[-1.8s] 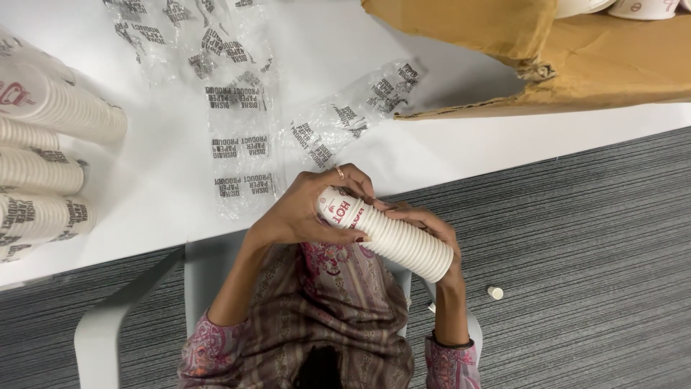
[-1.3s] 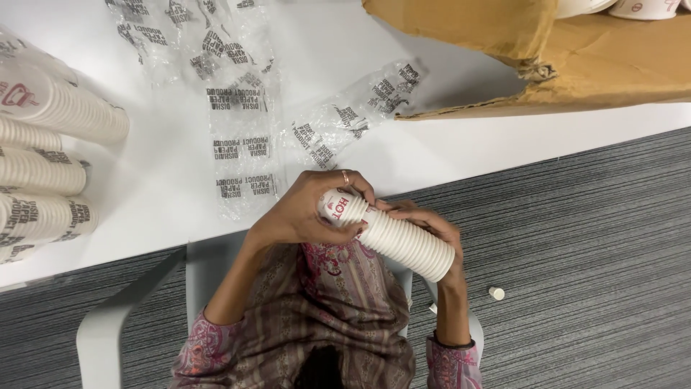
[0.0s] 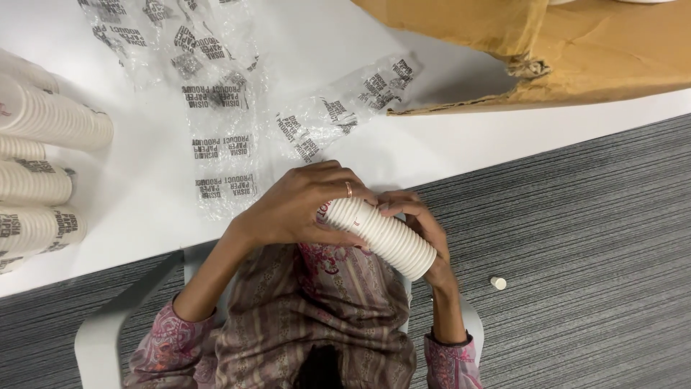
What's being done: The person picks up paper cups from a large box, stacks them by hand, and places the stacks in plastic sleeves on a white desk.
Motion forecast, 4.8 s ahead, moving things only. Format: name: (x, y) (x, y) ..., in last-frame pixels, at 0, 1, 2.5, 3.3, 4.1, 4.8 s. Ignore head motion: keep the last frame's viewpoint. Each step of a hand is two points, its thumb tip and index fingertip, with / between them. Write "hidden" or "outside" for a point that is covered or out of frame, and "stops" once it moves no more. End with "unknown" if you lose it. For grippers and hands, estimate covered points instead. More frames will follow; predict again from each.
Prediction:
left hand: (359, 248)/(370, 202) (355, 252)/(370, 208) (363, 260)/(385, 218) (363, 255)/(390, 217) (364, 255)/(388, 217) (367, 266)/(398, 229)
right hand: (428, 260)/(386, 213) (413, 262)/(379, 213) (412, 261)/(391, 223) (405, 245)/(400, 219) (400, 242)/(401, 222) (407, 240)/(401, 222)

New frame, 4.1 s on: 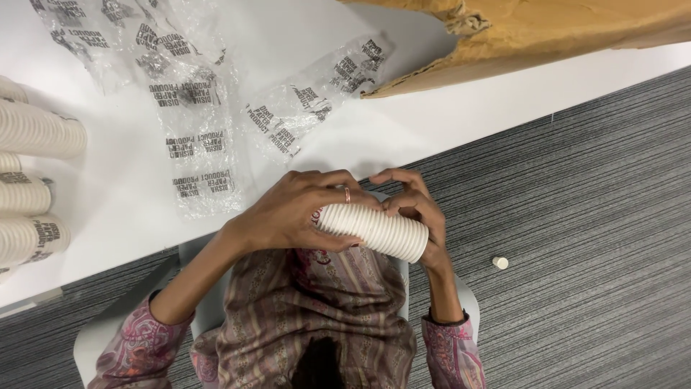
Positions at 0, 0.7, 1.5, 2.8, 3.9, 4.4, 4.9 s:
tall stack of white paper cups: (371, 230) (376, 232) (376, 232) (374, 229) (366, 225) (359, 229) (357, 234)
white paper cup with red print: hidden hidden hidden hidden hidden (408, 225) outside
left hand: (352, 248)/(373, 208) (357, 259)/(383, 220) (354, 263)/(389, 223) (354, 273)/(387, 221) (363, 257)/(396, 211) (365, 262)/(393, 211) (360, 248)/(375, 186)
right hand: (386, 232)/(386, 212) (392, 229)/(387, 213) (399, 235)/(396, 215) (390, 227)/(402, 212) (392, 214)/(413, 204) (395, 206)/(403, 203) outside

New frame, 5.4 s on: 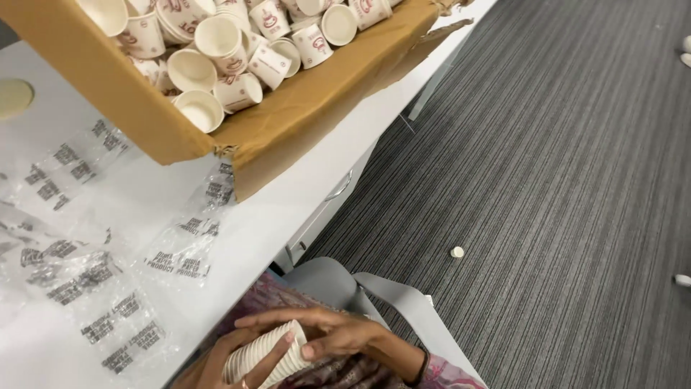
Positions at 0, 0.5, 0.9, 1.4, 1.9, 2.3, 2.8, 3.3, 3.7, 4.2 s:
tall stack of white paper cups: (262, 358) (291, 347) (301, 344) (292, 351) (267, 317) (200, 236) (238, 235) (272, 234) (297, 233) (209, 308)
clear printed plastic sleeve: (198, 225) (198, 225) (198, 225) (113, 249) outside (117, 252) (117, 260) (117, 268) (118, 275) (155, 270)
left hand: (276, 374)/(291, 343) (234, 305)/(233, 268) (165, 287)/(164, 269) (109, 319)/(107, 303) outside (127, 288)/(117, 264) unknown
right hand: (301, 352)/(253, 323) (332, 324)/(270, 325) (368, 314)/(291, 319) (331, 363)/(280, 377) outside outside outside outside (315, 295)/(301, 293) (221, 323)/(217, 286)

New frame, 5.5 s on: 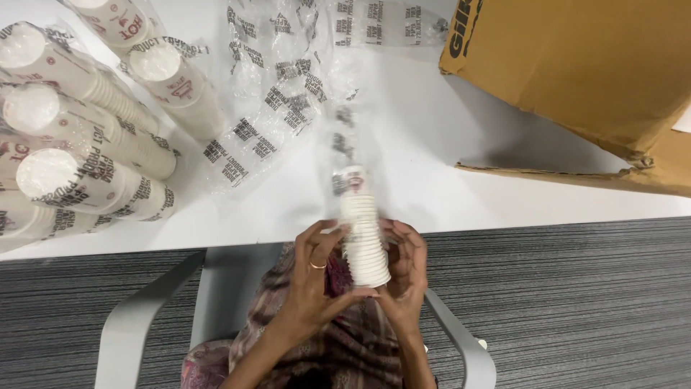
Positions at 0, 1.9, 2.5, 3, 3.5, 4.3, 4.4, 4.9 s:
tall stack of white paper cups: (361, 229) (320, 210) (373, 225) (393, 217) (388, 225) (386, 225) (384, 212) (357, 222)
clear printed plastic sleeve: (351, 184) (336, 181) (378, 198) (398, 193) (388, 222) (386, 221) (383, 209) (358, 224)
left hand: (367, 289)/(342, 230) (256, 239)/(263, 228) (335, 252)/(333, 243) (344, 278)/(347, 271) (358, 309)/(366, 296) (376, 283)/(406, 242) (374, 256)/(402, 233) (371, 266)/(334, 209)
right hand: (358, 277)/(399, 224) (354, 302)/(371, 262) (383, 269)/(408, 258) (387, 256)/(419, 266) (385, 262)/(391, 275) (391, 266)/(394, 265) (392, 276)/(396, 270) unknown

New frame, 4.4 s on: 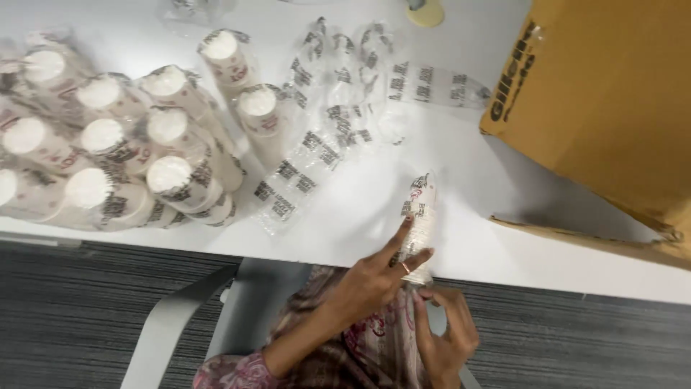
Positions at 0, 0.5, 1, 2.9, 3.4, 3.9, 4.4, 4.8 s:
tall stack of white paper cups: (417, 233) (397, 236) outside hidden hidden hidden hidden hidden
clear printed plastic sleeve: (417, 231) (397, 238) outside hidden hidden hidden hidden hidden
white paper cup with red print: hidden hidden hidden outside (381, 305) (372, 318) (412, 307) (415, 308)
white paper cup with red print: hidden hidden hidden hidden hidden outside outside (441, 310)
left hand: (402, 275)/(434, 254) (406, 277)/(376, 223) (105, 297)/(32, 300) (331, 286)/(340, 271) (389, 311)/(392, 278) (381, 322)/(385, 293) (425, 316)/(424, 276) (422, 321)/(427, 264)

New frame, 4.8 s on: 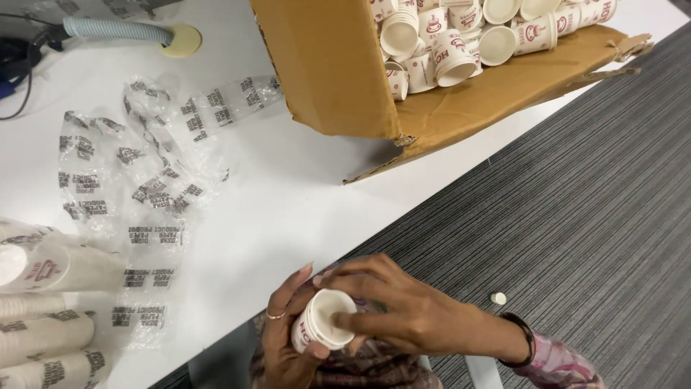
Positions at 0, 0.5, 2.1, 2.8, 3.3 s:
white paper cup with red print: (315, 328) (320, 356) (321, 326) (322, 326) (324, 338)
white paper cup with red print: (330, 319) (333, 351) hidden hidden hidden
white paper cup with red print: (497, 45) (508, 42) (331, 310) hidden hidden
white paper cup with red print: hidden hidden (516, 5) (336, 309) (336, 318)
left hand: (321, 342)/(309, 275) (322, 350)/(340, 326) (322, 365)/(302, 292) (336, 332)/(333, 279) (338, 335)/(324, 271)
right hand: (357, 339)/(341, 315) (513, 36)/(517, 13) (521, 35)/(525, 36) (470, 144)/(460, 145) outside

